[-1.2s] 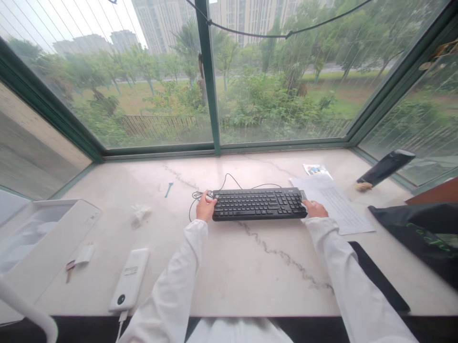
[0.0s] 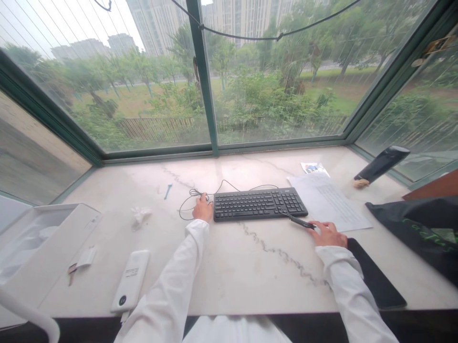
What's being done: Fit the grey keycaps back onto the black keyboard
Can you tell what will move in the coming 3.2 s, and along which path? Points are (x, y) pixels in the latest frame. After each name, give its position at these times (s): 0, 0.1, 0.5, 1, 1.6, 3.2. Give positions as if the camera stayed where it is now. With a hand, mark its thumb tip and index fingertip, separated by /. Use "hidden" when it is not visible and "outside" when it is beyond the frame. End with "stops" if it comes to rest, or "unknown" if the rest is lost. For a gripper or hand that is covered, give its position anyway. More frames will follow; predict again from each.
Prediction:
small translucent plastic bag: hidden hidden hidden (326, 286) (307, 248) (313, 243)
left hand: (212, 203)/(205, 194) (211, 203)/(205, 193) (210, 205)/(205, 195) (221, 248)/(223, 258) (234, 258)/(236, 276) (209, 296)/(212, 302)
right hand: (310, 228)/(310, 223) (311, 227)/(310, 221) (313, 227)/(311, 218) (317, 267)/(315, 264) (300, 239)/(303, 236) (378, 280)/(385, 273)

